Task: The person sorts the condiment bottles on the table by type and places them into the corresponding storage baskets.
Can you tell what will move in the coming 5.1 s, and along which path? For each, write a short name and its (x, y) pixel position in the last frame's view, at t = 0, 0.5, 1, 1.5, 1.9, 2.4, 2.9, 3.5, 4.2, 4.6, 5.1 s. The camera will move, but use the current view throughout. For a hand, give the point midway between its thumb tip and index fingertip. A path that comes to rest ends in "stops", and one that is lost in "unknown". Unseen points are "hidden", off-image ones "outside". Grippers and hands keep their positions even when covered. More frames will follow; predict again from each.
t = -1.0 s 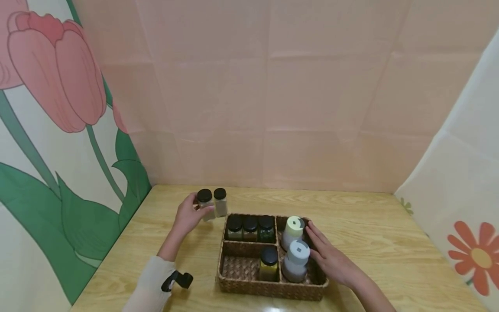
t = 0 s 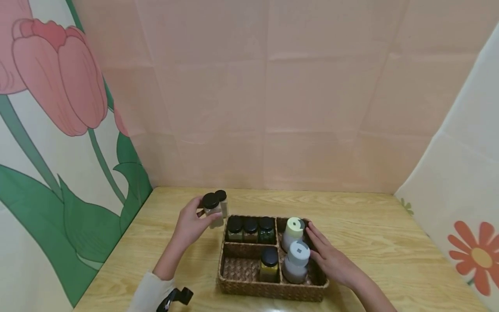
spice jar with black lid: (213, 210) (215, 214) (220, 223) (227, 232) (231, 236) (236, 240) (242, 245) (247, 250) (249, 255) (251, 257) (251, 260)
left hand: (230, 207) (233, 212) (238, 220) (246, 229) (250, 232) (253, 233) (262, 240) (267, 246) (269, 250) (270, 253) (270, 256)

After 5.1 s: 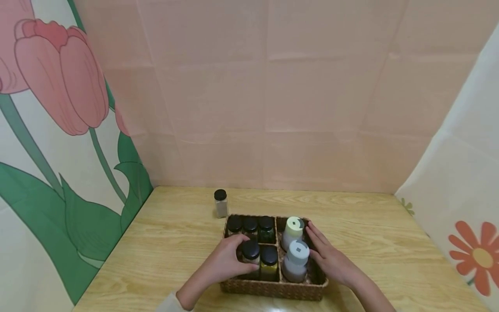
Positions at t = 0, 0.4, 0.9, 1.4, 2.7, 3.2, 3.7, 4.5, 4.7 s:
left hand: (270, 255) (270, 256) (269, 258) (269, 260) (241, 224) (236, 216) (234, 209) (228, 201) (228, 200)

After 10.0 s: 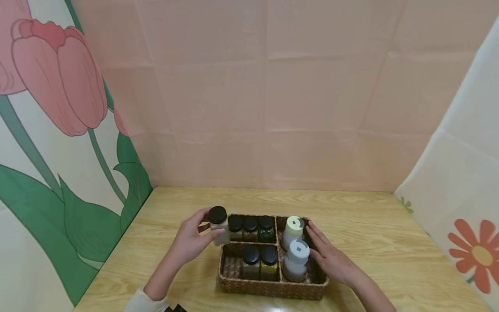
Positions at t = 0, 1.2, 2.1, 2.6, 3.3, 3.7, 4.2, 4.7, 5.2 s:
spice jar with black lid: (220, 225) (230, 246) (232, 253) (232, 256) (232, 258) stops
left hand: (234, 220) (246, 239) (250, 245) (251, 251) (251, 255) stops

